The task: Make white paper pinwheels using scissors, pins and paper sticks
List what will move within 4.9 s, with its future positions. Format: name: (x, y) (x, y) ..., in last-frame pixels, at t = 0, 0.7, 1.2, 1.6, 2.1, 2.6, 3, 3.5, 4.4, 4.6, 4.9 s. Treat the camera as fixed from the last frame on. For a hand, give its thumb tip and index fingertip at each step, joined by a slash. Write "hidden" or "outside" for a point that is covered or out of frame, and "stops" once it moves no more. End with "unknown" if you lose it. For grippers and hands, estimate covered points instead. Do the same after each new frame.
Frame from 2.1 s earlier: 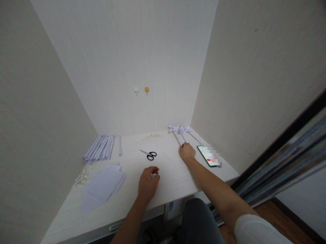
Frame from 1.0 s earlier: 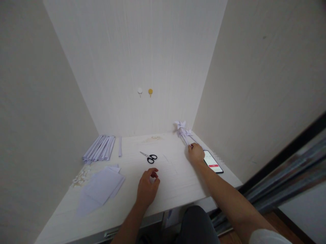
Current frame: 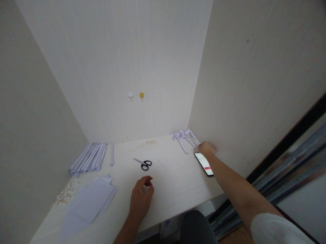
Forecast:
rolled white paper stick: (195, 138) (152, 146) (155, 146) (157, 152) (149, 157) stops
white paper pinwheel head: hidden (186, 129) (182, 129) (184, 127) (162, 120) (144, 113) (141, 112) stops
left hand: (151, 184)/(152, 178) (157, 154)/(157, 157) (159, 156)/(159, 160) (157, 161)/(156, 160) (149, 138)/(149, 134) (147, 130)/(145, 118) (144, 124)/(144, 122) (145, 124)/(146, 125) (139, 121)/(139, 120) (142, 121)/(142, 120) (143, 122)/(143, 120)
right hand: (198, 144)/(201, 142) (157, 172)/(157, 174) (183, 131)/(184, 128) (184, 128)/(186, 126) (164, 125)/(162, 124) (147, 121)/(146, 120) (146, 123)/(145, 120) (147, 122)/(151, 123) (147, 122)/(150, 126) stops

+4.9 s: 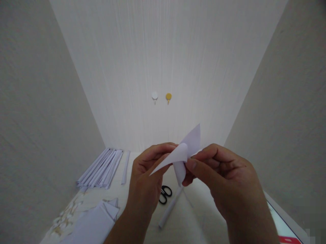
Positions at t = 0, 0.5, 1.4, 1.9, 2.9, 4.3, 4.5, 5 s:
rolled white paper stick: (171, 207) (171, 207) (171, 207) (171, 207) (171, 207) (180, 189) (183, 165) (213, 163)
white paper pinwheel head: (182, 152) (181, 153) (179, 156) (178, 158) (178, 151) (199, 146) (218, 134) (213, 132)
left hand: (175, 153)/(175, 148) (173, 158)/(173, 151) (175, 157)/(176, 155) (177, 157)/(180, 155) (173, 158)/(178, 155) (178, 190)/(176, 191) (180, 170)/(181, 174) (198, 170)/(202, 165)
right hand: (185, 159)/(193, 165) (183, 159)/(189, 164) (179, 159)/(181, 158) (176, 163)/(181, 156) (176, 154)/(178, 142) (200, 147)/(207, 151) (219, 134)/(226, 140) (212, 132)/(214, 138)

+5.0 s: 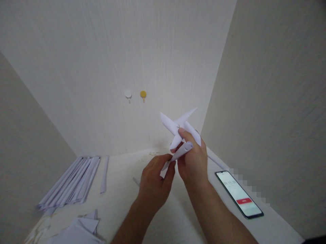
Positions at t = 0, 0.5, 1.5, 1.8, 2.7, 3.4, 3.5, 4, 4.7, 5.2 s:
rolled white paper stick: (176, 157) (184, 158) (165, 164) (161, 165) (161, 167) (162, 164) (161, 165) (160, 165) (155, 173) (160, 179)
white paper pinwheel head: (180, 127) (178, 129) (157, 138) (156, 139) (159, 140) (162, 140) (162, 141) (161, 141) (154, 149) (153, 158)
left hand: (172, 163)/(175, 158) (166, 168)/(168, 158) (162, 171)/(165, 165) (158, 169)/(160, 164) (155, 167)/(158, 174) (155, 166)/(161, 166) (154, 166)/(160, 167) (151, 166)/(157, 168) (146, 176)/(158, 172) (153, 180)/(163, 179)
right hand: (179, 128)/(182, 132) (179, 130)/(183, 138) (158, 138)/(165, 145) (155, 140)/(163, 146) (157, 141)/(164, 146) (159, 140)/(166, 145) (159, 141)/(165, 145) (159, 142)/(164, 146) (153, 153)/(157, 155) (152, 164)/(153, 164)

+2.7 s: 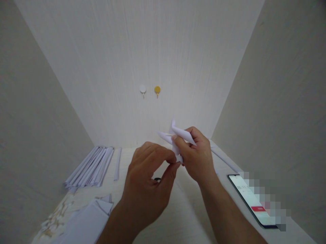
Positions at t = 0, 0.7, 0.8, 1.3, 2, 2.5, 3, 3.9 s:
rolled white paper stick: (180, 160) (181, 157) (180, 158) (178, 158) (171, 165) (175, 172) (173, 165) (174, 157)
white paper pinwheel head: (175, 135) (178, 134) (178, 136) (177, 136) (169, 144) (167, 152) (171, 147) (170, 139)
left hand: (173, 160)/(177, 167) (172, 159)/(180, 159) (172, 158)/(179, 160) (168, 159)/(175, 160) (162, 168)/(174, 166) (168, 173)/(179, 173) (162, 166)/(168, 164) (176, 158)/(180, 164)
right hand: (173, 136)/(180, 141) (175, 134)/(182, 140) (175, 135)/(180, 140) (175, 137)/(180, 141) (167, 148)/(171, 149) (166, 158)/(167, 158) (170, 151)/(172, 152) (165, 142)/(173, 145)

